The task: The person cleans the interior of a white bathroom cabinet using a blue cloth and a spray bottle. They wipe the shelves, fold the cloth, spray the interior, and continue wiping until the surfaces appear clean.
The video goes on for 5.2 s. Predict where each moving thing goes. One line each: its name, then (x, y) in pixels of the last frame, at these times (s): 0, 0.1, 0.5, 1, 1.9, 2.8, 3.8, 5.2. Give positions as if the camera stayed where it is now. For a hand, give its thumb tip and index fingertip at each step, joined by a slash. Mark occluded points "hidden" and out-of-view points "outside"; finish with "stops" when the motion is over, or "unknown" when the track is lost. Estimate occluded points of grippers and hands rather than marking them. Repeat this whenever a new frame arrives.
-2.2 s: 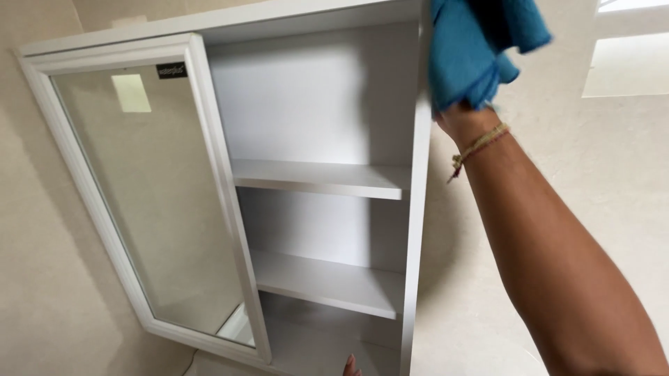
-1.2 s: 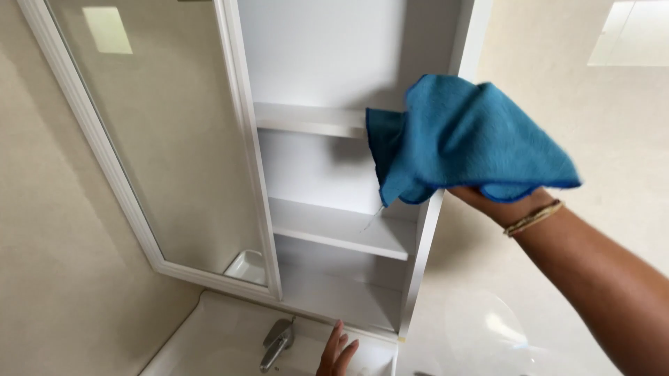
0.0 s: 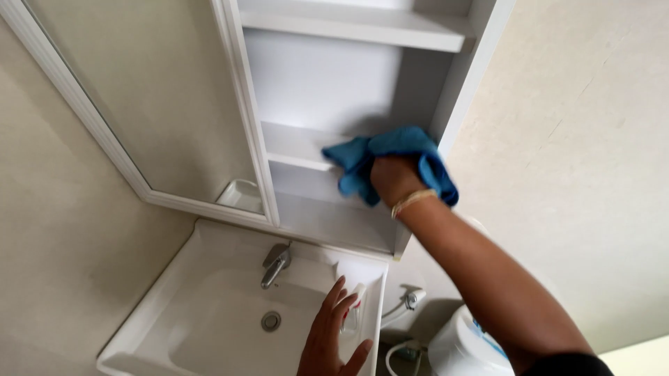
blue cloth: (392, 155) (399, 155) (382, 254) (391, 241) (337, 235) (395, 252) (327, 239) (282, 362)
left hand: (369, 341)/(355, 299) (373, 346)/(362, 304) (354, 344)/(341, 302) (316, 359)/(316, 330) (312, 342)/(313, 324) (326, 337)/(330, 318) (302, 357)/(304, 337) (282, 362)/(265, 336)
right hand: (378, 181)/(378, 163) (393, 179)/(391, 167) (373, 255)/(363, 226) (383, 256)/(391, 249) (338, 245)/(325, 234) (381, 256)/(378, 259) (321, 245)/(323, 237) (356, 306)/(348, 300)

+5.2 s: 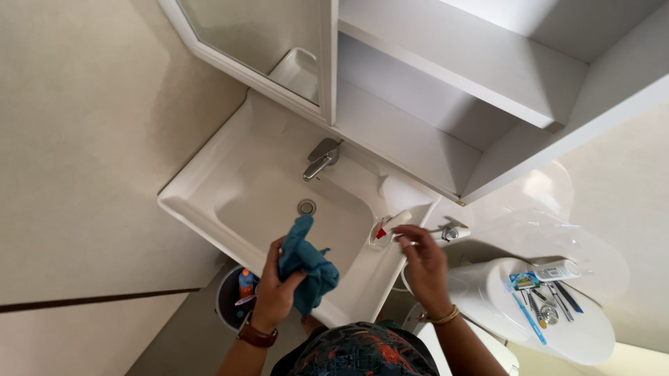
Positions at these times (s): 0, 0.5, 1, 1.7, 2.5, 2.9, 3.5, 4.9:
blue cloth: (306, 266) (311, 268) (314, 270) (285, 278) (293, 288) (314, 254) (323, 231) (267, 257)
left hand: (306, 267)/(295, 237) (293, 270)/(294, 235) (277, 262)/(284, 236) (194, 256)/(207, 251) (221, 245)/(208, 235) (265, 262)/(315, 261) (242, 264)/(236, 254) (180, 274)/(168, 283)
right hand: (397, 243)/(390, 233) (364, 258)/(361, 250) (331, 265)/(336, 260) (324, 259)/(327, 235) (305, 246)/(288, 239) (334, 226)/(308, 217) (396, 185)/(379, 181) (343, 218)/(339, 198)

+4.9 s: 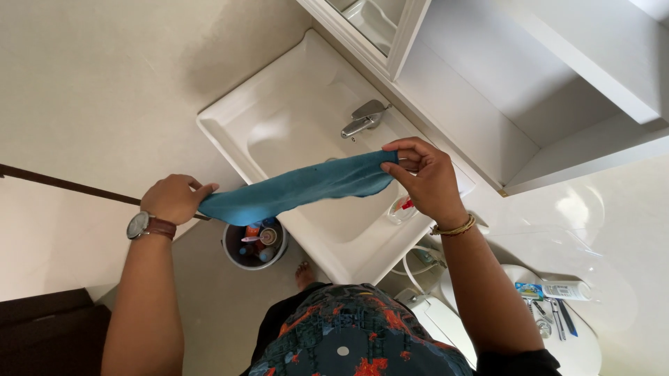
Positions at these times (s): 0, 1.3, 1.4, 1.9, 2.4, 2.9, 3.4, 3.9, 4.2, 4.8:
blue cloth: (298, 190) (275, 160) (277, 162) (292, 160) (291, 165) (283, 181) (276, 167) (288, 172) (264, 188) (327, 184)
left hand: (211, 186)/(196, 192) (167, 151)/(176, 143) (167, 150)/(176, 141) (180, 150)/(183, 145) (174, 152)/(189, 144) (162, 151)/(170, 141) (161, 149)/(168, 143) (182, 113)/(188, 105) (261, 112)/(269, 103) (269, 188)/(314, 193)
right hand: (384, 170)/(386, 149) (378, 144)/(380, 137) (379, 145)/(379, 141) (395, 144)/(391, 139) (386, 157)/(389, 147) (349, 189)/(354, 182) (375, 176)/(378, 171) (402, 182)/(391, 171) (313, 213)/(306, 207) (345, 174)/(355, 191)

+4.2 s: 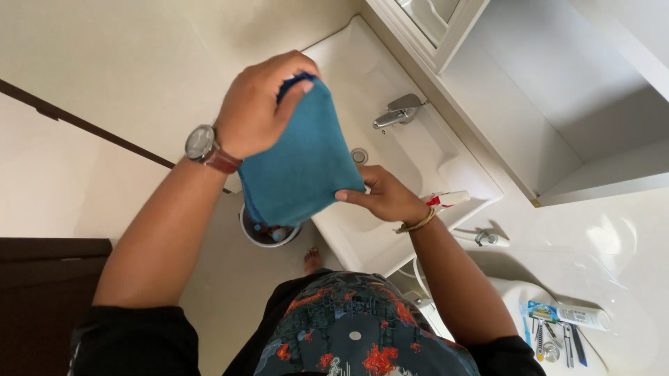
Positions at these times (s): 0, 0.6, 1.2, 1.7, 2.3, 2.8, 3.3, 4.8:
blue cloth: (298, 162) (360, 167) (352, 150) (331, 146) (339, 143) (335, 143) (332, 141) (354, 186)
left hand: (309, 84)/(318, 76) (299, 164)/(342, 177) (315, 137)/(310, 139) (284, 109)/(280, 127) (293, 115)/(288, 129) (294, 114)/(293, 125) (283, 110)/(284, 125) (310, 170)/(319, 171)
right hand: (339, 194)/(334, 188) (379, 160)/(386, 178) (400, 146)/(404, 148) (386, 155)/(390, 143) (385, 135)/(396, 140) (381, 153)/(393, 145) (385, 146)/(391, 137) (391, 198)/(389, 192)

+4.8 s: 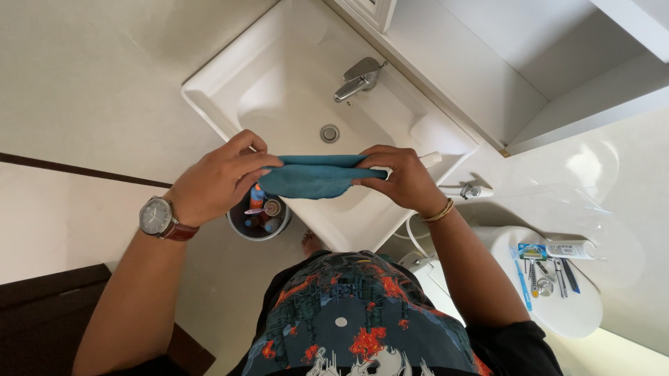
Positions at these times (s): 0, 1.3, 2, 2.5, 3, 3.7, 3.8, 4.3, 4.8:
blue cloth: (314, 175) (321, 185) (287, 165) (288, 173) (302, 179) (328, 181) (334, 190) (516, 181) (579, 118)
left hand: (262, 169)/(272, 168) (309, 205)/(298, 163) (250, 162)/(267, 161) (250, 167)/(268, 157) (253, 171)/(229, 140) (286, 177)/(289, 171) (290, 168)/(294, 163) (418, 135)/(419, 116) (496, 191)/(509, 147)
right hand: (355, 179)/(352, 173) (345, 174)/(334, 164) (369, 153)/(329, 162) (348, 166)/(338, 146) (337, 179)/(340, 141) (365, 181)/(371, 173) (374, 199)/(379, 187) (493, 209)/(486, 219) (525, 153)/(574, 115)

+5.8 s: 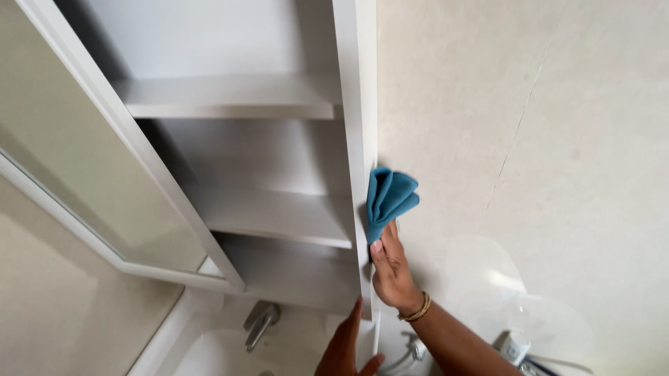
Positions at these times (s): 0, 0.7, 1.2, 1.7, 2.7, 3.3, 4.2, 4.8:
blue cloth: (387, 201) outside (354, 226) (353, 279) (302, 288) (307, 300) (260, 352) outside
right hand: (378, 237)/(375, 203) outside (341, 249)/(317, 244) (342, 289)/(339, 268) (322, 311)/(310, 296) (315, 313)/(310, 314) (288, 364)/(272, 349) outside

